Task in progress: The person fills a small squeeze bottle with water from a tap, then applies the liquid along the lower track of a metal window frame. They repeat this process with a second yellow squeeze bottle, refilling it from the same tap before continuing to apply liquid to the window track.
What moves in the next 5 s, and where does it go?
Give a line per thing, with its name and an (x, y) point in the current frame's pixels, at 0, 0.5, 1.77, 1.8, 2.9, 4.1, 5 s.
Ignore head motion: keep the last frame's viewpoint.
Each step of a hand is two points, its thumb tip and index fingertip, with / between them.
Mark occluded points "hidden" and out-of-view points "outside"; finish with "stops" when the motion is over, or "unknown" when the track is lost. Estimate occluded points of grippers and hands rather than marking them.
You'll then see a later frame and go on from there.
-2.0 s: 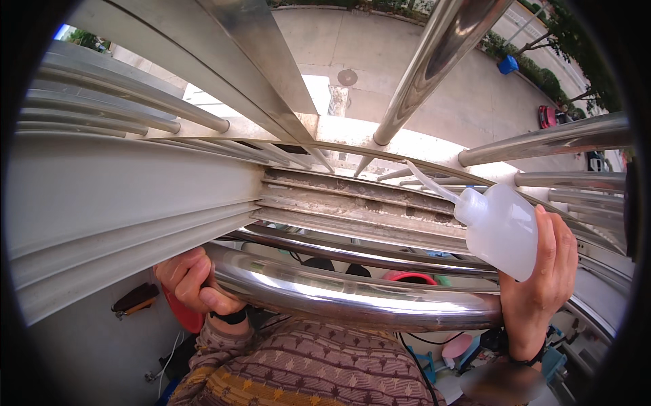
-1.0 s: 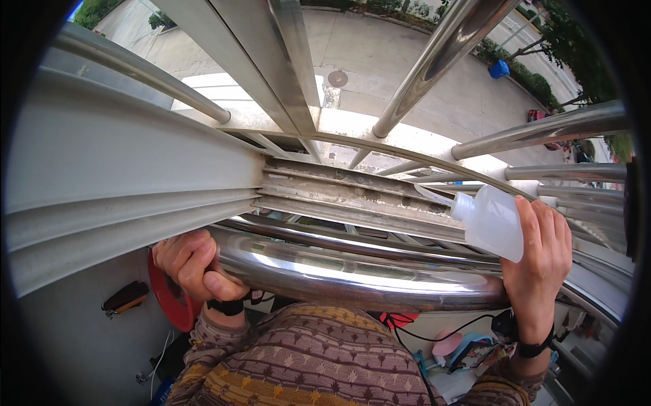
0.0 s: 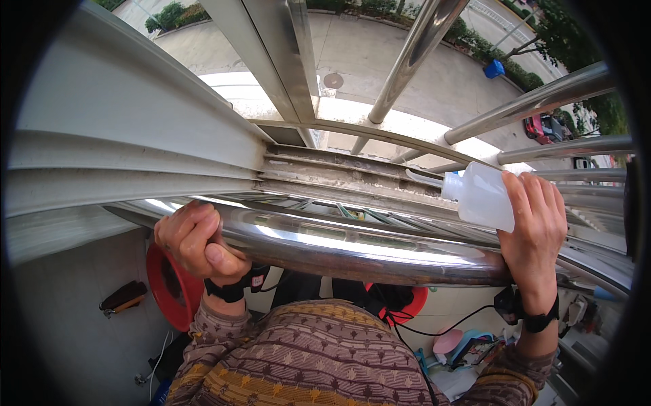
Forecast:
translucent white squeeze bottle: (485, 196) (484, 194) (488, 174) (489, 174) (488, 164) (484, 182) (481, 187)
left hand: (216, 247)/(214, 219) (214, 243)/(214, 214) (217, 212)/(225, 194) (218, 210)/(225, 194) (219, 204)/(228, 189) (229, 215)/(231, 202) (228, 226)/(226, 203)
right hand: (522, 215)/(510, 173) (520, 213)/(510, 174) (511, 191)/(508, 156) (511, 191)/(507, 156) (506, 178)/(506, 147) (510, 198)/(505, 171) (510, 202)/(503, 173)

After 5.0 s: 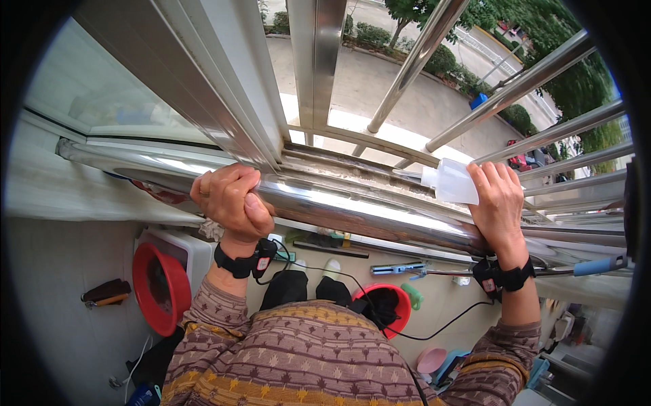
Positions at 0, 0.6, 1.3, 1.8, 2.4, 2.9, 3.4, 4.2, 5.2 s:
translucent white squeeze bottle: (456, 182) (462, 176) (463, 170) (460, 170) (459, 171) (459, 173) (459, 172) (457, 173) (381, 141)
left hand: (254, 193)/(254, 176) (265, 185)/(272, 175) (363, 160)/(384, 169) (362, 164)/(379, 170) (355, 161)/(371, 164) (338, 161)/(362, 166) (344, 161)/(370, 167) (326, 148)/(329, 134) (291, 177)/(296, 161)
right hand: (482, 194)/(473, 168) (483, 193)/(484, 160) (477, 189)/(489, 158) (472, 188)/(486, 158) (471, 189)/(484, 156) (471, 190)/(485, 157) (470, 192)/(484, 156) (468, 195)/(481, 157) (414, 157)/(401, 117)

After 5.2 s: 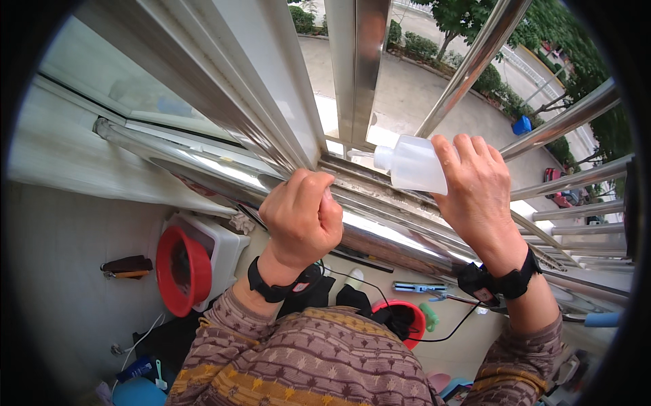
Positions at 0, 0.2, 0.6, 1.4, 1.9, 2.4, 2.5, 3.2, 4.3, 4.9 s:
translucent white squeeze bottle: (417, 164) (407, 158) (400, 157) (392, 151) (397, 159) (418, 168) (424, 170) (471, 197) (487, 213) (483, 211)
right hand: (448, 185)/(439, 142) (443, 172)/(430, 138) (425, 177)/(422, 137) (414, 171)/(417, 132) (421, 176)/(421, 142) (443, 184)/(442, 156) (445, 191)/(447, 158) (486, 217)/(490, 189) (500, 236)/(507, 204) (499, 230)/(504, 204)

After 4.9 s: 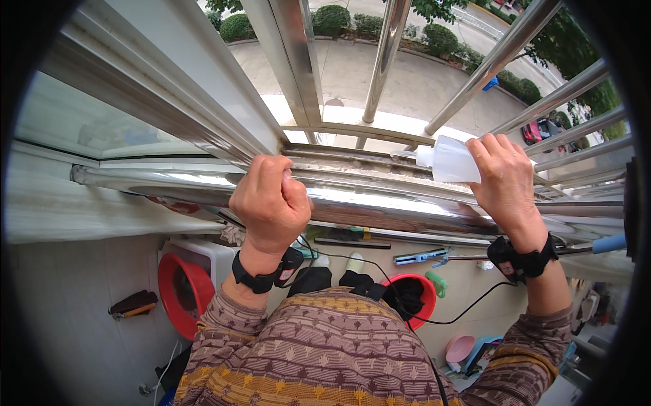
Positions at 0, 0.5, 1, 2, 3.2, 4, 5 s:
translucent white squeeze bottle: (455, 160) (437, 155) (457, 160) (541, 177) (517, 271) (491, 347) (494, 337)
left hand: (283, 174)/(287, 163) (280, 171)/(286, 165) (284, 176)/(288, 164) (286, 186)/(290, 167) (300, 172)/(309, 152) (478, 173)/(484, 178) (485, 88)/(504, 82)
right hand: (477, 176)/(473, 148) (466, 168)/(457, 145) (480, 177)/(476, 148) (572, 212)/(562, 139) (494, 289)/(521, 253) (471, 356)/(497, 329) (473, 352)/(504, 320)

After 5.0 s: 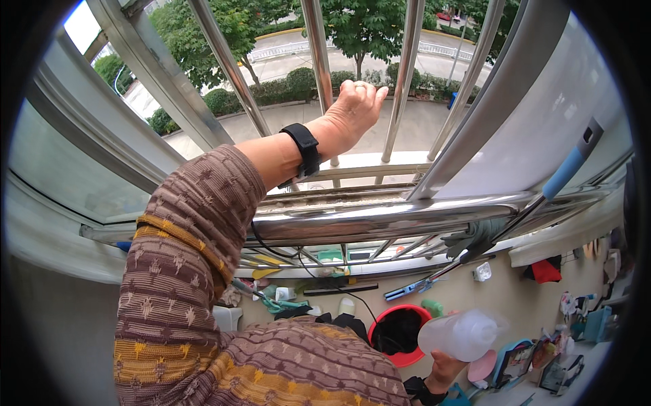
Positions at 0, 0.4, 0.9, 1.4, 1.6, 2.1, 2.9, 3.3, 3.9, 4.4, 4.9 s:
translucent white squeeze bottle: (459, 334) (458, 317) (394, 209) (303, 175) (289, 173) (271, 176) (270, 174) (270, 175) (273, 185) (271, 185) (280, 185)
left hand: (362, 108)/(380, 94) (284, 156)/(301, 130) (206, 219)/(201, 206) (201, 228)/(194, 212) (200, 230)/(193, 214) (202, 229)/(195, 216) stops
right hand: (431, 352)/(471, 314) (425, 335)/(469, 298) (397, 253)/(409, 182) (330, 187)/(302, 147) (317, 185)/(288, 148) (296, 183)/(268, 155) (291, 187)/(270, 155) (293, 187)/(271, 154) (296, 196)/(274, 164) (294, 197)/(271, 166) (302, 197)/(279, 168)

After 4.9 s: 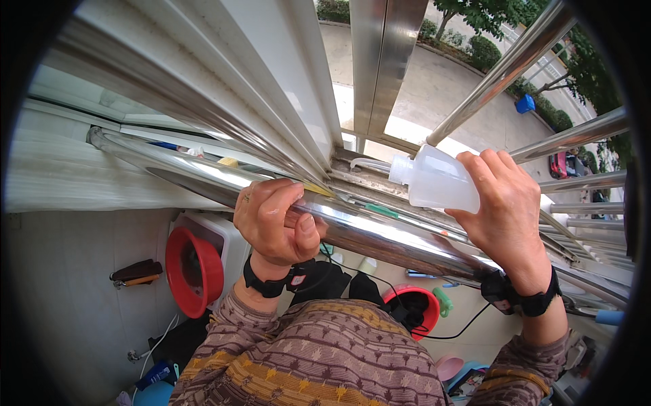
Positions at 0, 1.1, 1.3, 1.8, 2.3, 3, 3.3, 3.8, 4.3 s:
translucent white squeeze bottle: (442, 180) (504, 216) (509, 218) (511, 220) (459, 187) (493, 203) (501, 214) (513, 213) (504, 210)
right hand: (460, 209)/(462, 164) (516, 245)/(526, 203) (520, 248)/(532, 208) (521, 248)/(532, 211) (480, 210)/(483, 177) (507, 229)/(513, 191) (516, 237)/(523, 203) (527, 239)/(534, 202) (527, 235)/(526, 204)

